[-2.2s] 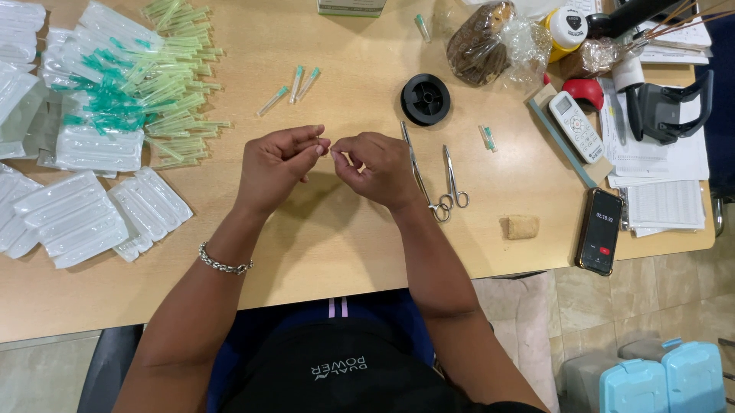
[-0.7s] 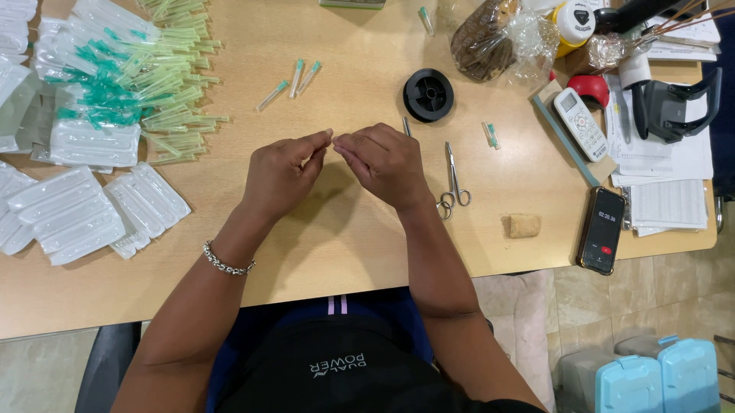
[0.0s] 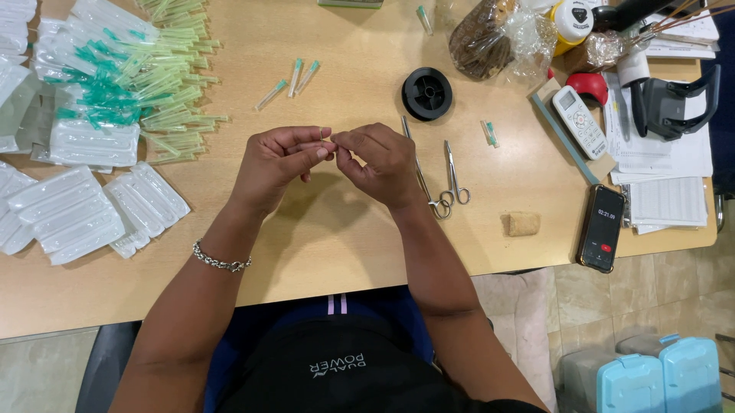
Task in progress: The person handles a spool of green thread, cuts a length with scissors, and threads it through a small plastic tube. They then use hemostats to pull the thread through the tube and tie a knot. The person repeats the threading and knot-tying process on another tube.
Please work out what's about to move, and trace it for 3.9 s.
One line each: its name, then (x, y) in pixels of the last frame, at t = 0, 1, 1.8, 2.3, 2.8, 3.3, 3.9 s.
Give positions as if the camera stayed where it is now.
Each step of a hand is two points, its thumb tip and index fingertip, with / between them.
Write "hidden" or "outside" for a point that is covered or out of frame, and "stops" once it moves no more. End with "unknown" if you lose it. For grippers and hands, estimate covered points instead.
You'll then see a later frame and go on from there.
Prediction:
needle with green hub: (327, 141) hidden (329, 157) (325, 173) (327, 156) (327, 147) hidden
left hand: (326, 155)/(327, 133) (322, 142)/(324, 146) (333, 177)/(318, 139) (326, 183)/(320, 139) (327, 165)/(325, 137) (326, 153)/(326, 152) (324, 155)/(325, 159)
right hand: (339, 139)/(335, 144) (334, 144)/(333, 147) (335, 179)/(320, 130) (330, 176)/(330, 170) (333, 153)/(334, 154) (335, 145)/(334, 146) (319, 170)/(307, 125)

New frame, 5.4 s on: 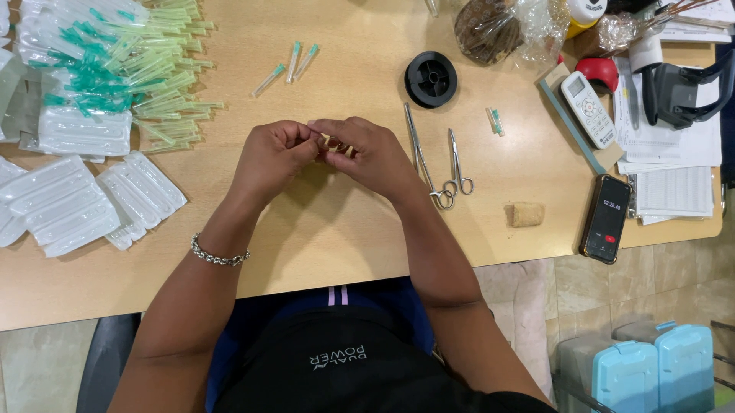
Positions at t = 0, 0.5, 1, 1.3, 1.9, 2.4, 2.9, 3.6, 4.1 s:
left hand: (321, 146)/(321, 147) (320, 143)/(321, 146) (319, 132)/(320, 133) (313, 137)/(313, 133) (318, 130)/(326, 132) (322, 131)/(326, 132) (322, 131)/(326, 131) (325, 137)/(330, 139) (316, 135)/(331, 133)
right hand: (324, 156)/(311, 125) (324, 142)/(319, 132) (340, 127)/(337, 128) (345, 124)/(345, 127) (343, 125)/(345, 128) (342, 125)/(342, 127) (337, 127)/(337, 130) (325, 140)/(323, 125) (342, 132)/(342, 111)

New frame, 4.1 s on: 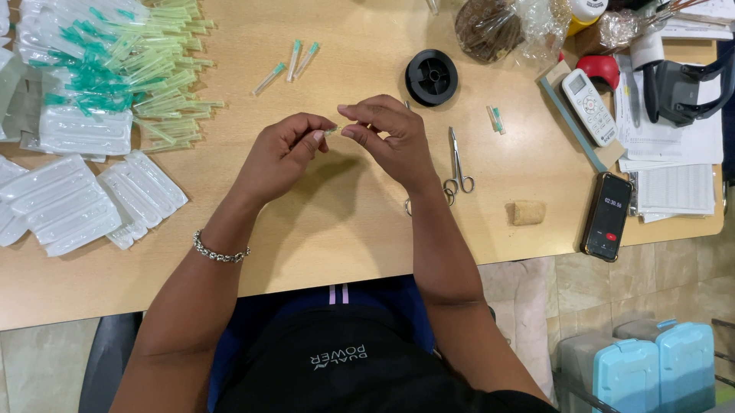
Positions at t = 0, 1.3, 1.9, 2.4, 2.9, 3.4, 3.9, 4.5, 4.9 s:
left hand: (316, 132)/(331, 131) (326, 151)/(326, 151) (325, 152)/(326, 153) (325, 151)/(326, 151) (326, 149)/(326, 148) (326, 146)/(329, 146) (321, 142)/(332, 131) (322, 137)/(329, 125) (320, 131)/(327, 126)
right hand: (342, 129)/(342, 108) (333, 154)/(330, 138) (329, 149)/(327, 138) (332, 147)/(330, 139) (331, 147)/(330, 141) (334, 143)/(332, 140) (339, 136)/(339, 131) (330, 136)/(331, 129) (327, 135)/(326, 129)

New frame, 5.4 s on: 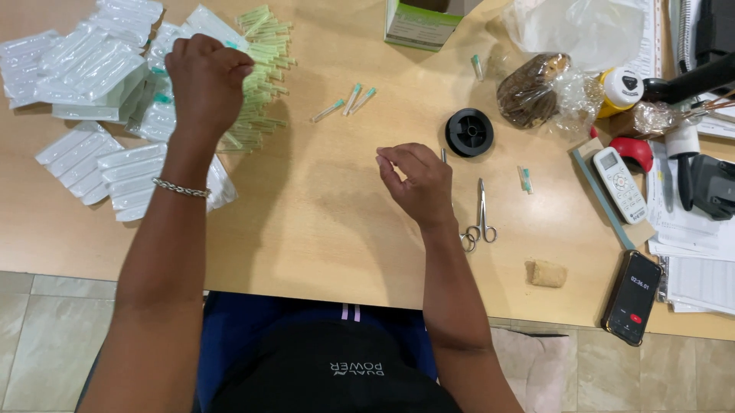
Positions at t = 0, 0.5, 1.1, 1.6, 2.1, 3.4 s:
capped needle with green hub: (328, 110) (328, 110) (351, 134) (370, 155) (371, 158) (350, 155)
left hand: (249, 63)/(251, 62) (317, 96)/(310, 83) (368, 156)/(373, 151) (368, 159)/(371, 155) (362, 159)/(368, 161) (349, 157)/(350, 159)
right hand: (384, 153)/(381, 153) (382, 156)/(381, 156) (382, 151)/(384, 143) (384, 155)/(385, 149) (386, 155)/(385, 153) (424, 148)/(420, 157)

